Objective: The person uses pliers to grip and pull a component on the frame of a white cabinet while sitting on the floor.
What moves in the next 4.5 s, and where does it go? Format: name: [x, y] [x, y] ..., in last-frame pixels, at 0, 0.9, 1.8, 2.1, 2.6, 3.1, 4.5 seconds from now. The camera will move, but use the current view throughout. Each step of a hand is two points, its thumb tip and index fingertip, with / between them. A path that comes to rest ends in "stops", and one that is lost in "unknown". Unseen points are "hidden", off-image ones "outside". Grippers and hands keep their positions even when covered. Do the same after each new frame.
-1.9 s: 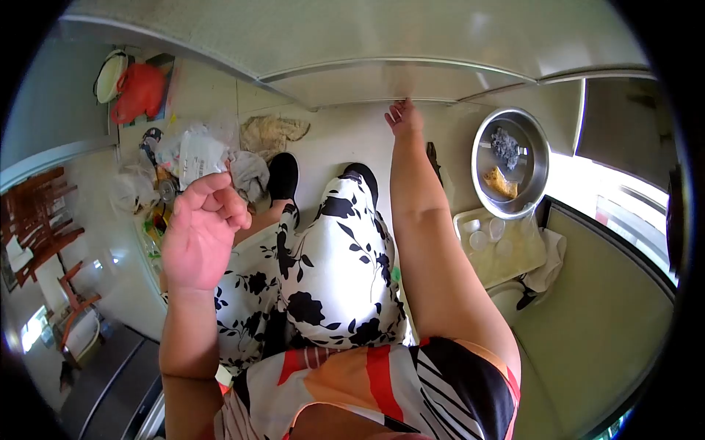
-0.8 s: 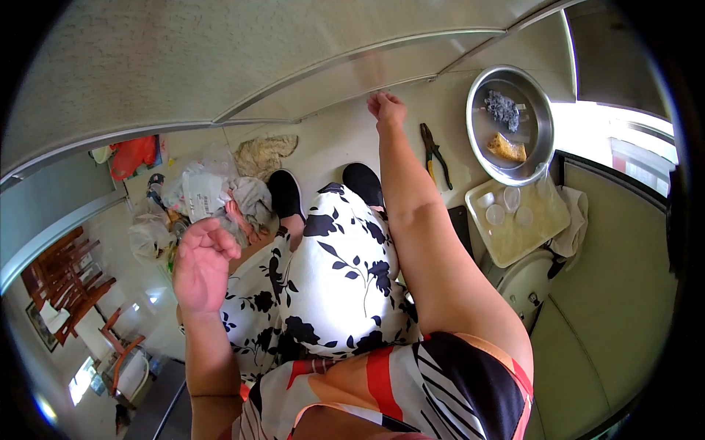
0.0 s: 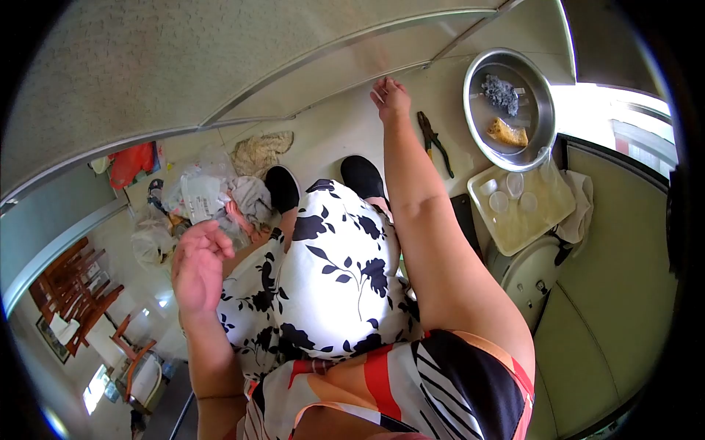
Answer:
left hand: [186, 245]/[212, 223] [375, 88]/[374, 72] [388, 87]/[386, 82] [388, 89]/[389, 84] [385, 89]/[386, 85] [388, 88]/[388, 87] [391, 86]/[392, 85]
right hand: [387, 78]/[385, 78] [399, 74]/[394, 74] [406, 79]/[403, 83] [401, 89]/[398, 91] [396, 87]/[392, 88] [405, 80]/[401, 81] [406, 81]/[403, 80]

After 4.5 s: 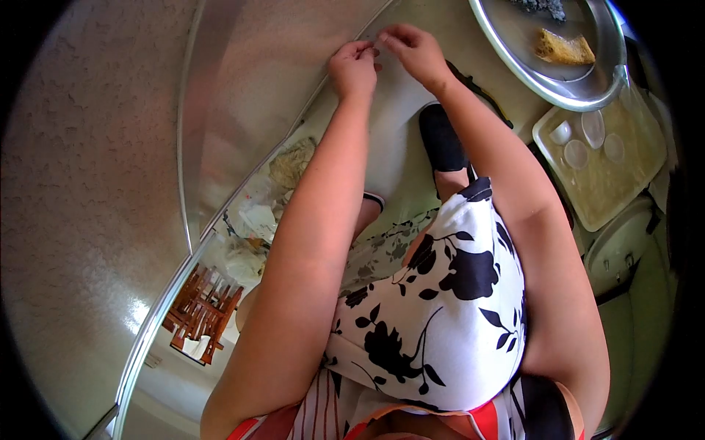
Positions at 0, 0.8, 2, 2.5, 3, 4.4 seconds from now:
thin wire strand: [376, 45] [387, 60] [392, 77] [388, 73] [394, 83] [395, 77]
left hand: [368, 49]/[371, 45] [364, 56]/[365, 53] [383, 72]/[383, 69] [381, 75]/[384, 71] [392, 86]/[391, 82] [387, 73]/[389, 74]
right hand: [379, 37]/[379, 33] [389, 44]/[388, 46] [399, 68]/[402, 67] [392, 74]/[398, 68] [395, 83]/[405, 87] [402, 62]/[397, 64]

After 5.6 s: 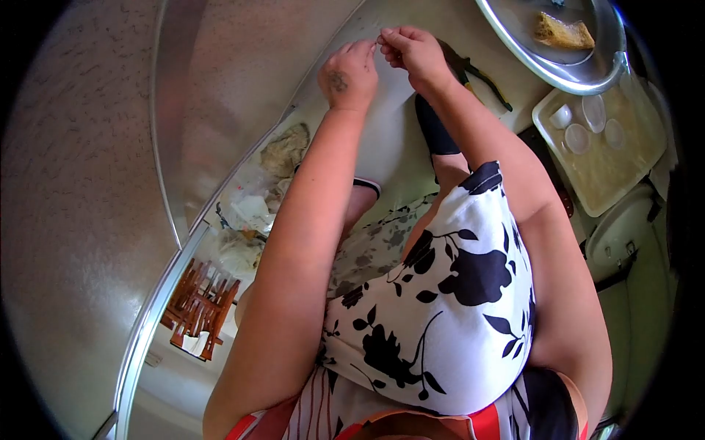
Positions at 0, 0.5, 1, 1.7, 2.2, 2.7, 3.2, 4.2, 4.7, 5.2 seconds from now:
thin wire strand: [377, 43] [378, 43] [376, 43] [369, 31] [368, 32] [374, 30] [382, 30] [379, 33] [375, 37] [380, 37]
left hand: [371, 49]/[370, 44] [374, 51]/[373, 46] [369, 50]/[368, 43] [360, 38]/[359, 33] [362, 39]/[362, 32] [365, 39]/[372, 36] [372, 40]/[373, 37] [370, 36]/[377, 28] stops
right hand: [383, 31]/[380, 41] [386, 51]/[370, 24] [386, 39]/[389, 32] [376, 31]/[372, 33] [374, 26]/[373, 32] [376, 32]/[370, 36] [385, 38]/[381, 37] [383, 35]/[378, 44] [378, 36]/[376, 37] [384, 36]/[382, 37]

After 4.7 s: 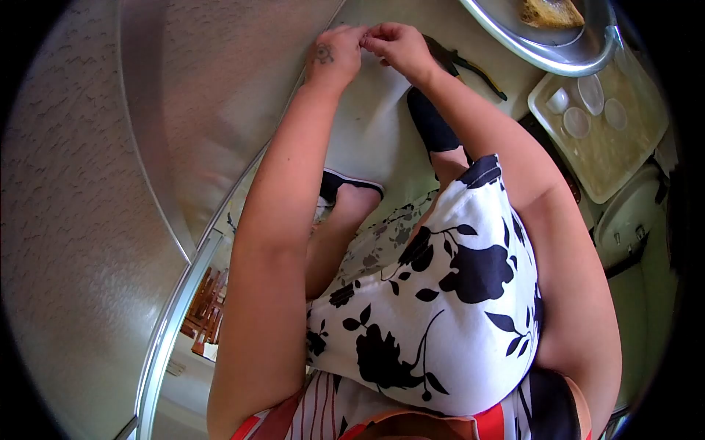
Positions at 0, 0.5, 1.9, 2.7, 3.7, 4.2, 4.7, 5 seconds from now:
pliers with green and yellow handles: [458, 63] [458, 63] [458, 63] [458, 63] [453, 63] [440, 73] [408, 51] [401, 50]
left hand: [356, 41]/[363, 29] [358, 43]/[366, 33] [354, 32]/[354, 33] [361, 23]/[361, 23] [360, 26]/[358, 28] [356, 27]/[355, 30] [350, 26]/[353, 27] [349, 27]/[351, 26]
right hand: [364, 40]/[363, 40] [370, 38]/[368, 40] [363, 34]/[360, 35] [362, 33]/[362, 34] [467, 94]/[467, 75] [446, 95]/[443, 93] [427, 76]/[421, 58] [425, 76]/[417, 56]

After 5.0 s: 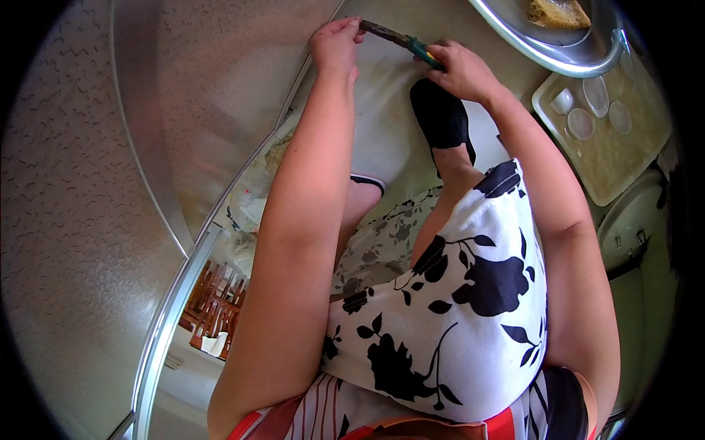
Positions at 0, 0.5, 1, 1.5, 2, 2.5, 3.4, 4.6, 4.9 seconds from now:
pliers with green and yellow handles: [412, 45] [411, 43] [414, 37] [413, 36] [412, 42] [418, 43] [428, 54] [410, 54] [412, 55]
left hand: [356, 19]/[358, 19] [354, 21]/[358, 19] [351, 17]/[354, 19] [353, 17]/[353, 19] [354, 20]/[352, 18] [357, 27]/[360, 6] [359, 24]/[361, 5] [362, 19]/[374, 21] [377, 23]/[384, 26]
right hand: [432, 71]/[424, 51] [434, 72]/[426, 53] [445, 60]/[428, 48] [444, 58]/[427, 46] [430, 61]/[433, 53] [437, 66]/[438, 60] [440, 65]/[437, 74] [425, 41]/[414, 64] [419, 76]/[431, 89]

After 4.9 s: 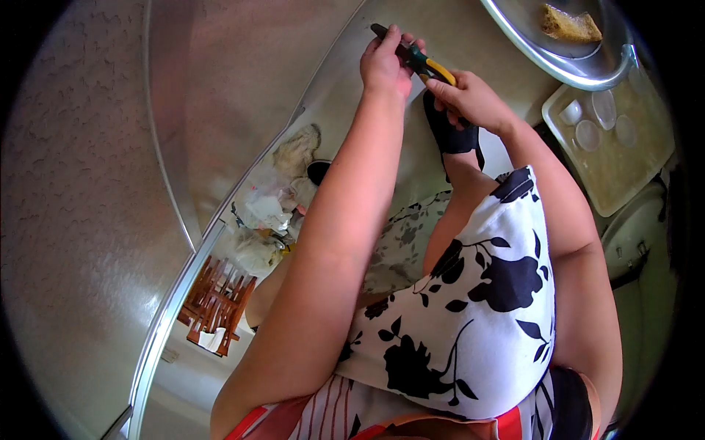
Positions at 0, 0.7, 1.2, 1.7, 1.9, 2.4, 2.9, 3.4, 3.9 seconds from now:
pliers with green and yellow handles: [421, 62] [416, 67] [414, 63] [413, 72] [429, 70] [423, 62] [418, 50] [416, 36] [414, 28]
left hand: [388, 28]/[394, 31] [372, 32]/[390, 27] [358, 33]/[376, 28] [354, 25]/[366, 21] [352, 22]/[361, 20] [359, 33]/[368, 27] [352, 27]/[358, 23] [349, 27]/[363, 29] [348, 25]/[367, 32]
right hand: [427, 83]/[439, 96] [443, 69]/[421, 85] [434, 81]/[425, 96] [432, 96]/[419, 92] [446, 104]/[439, 82] [439, 99]/[436, 62] [438, 84]/[431, 48] [446, 65]/[431, 33] [457, 51]/[434, 22]

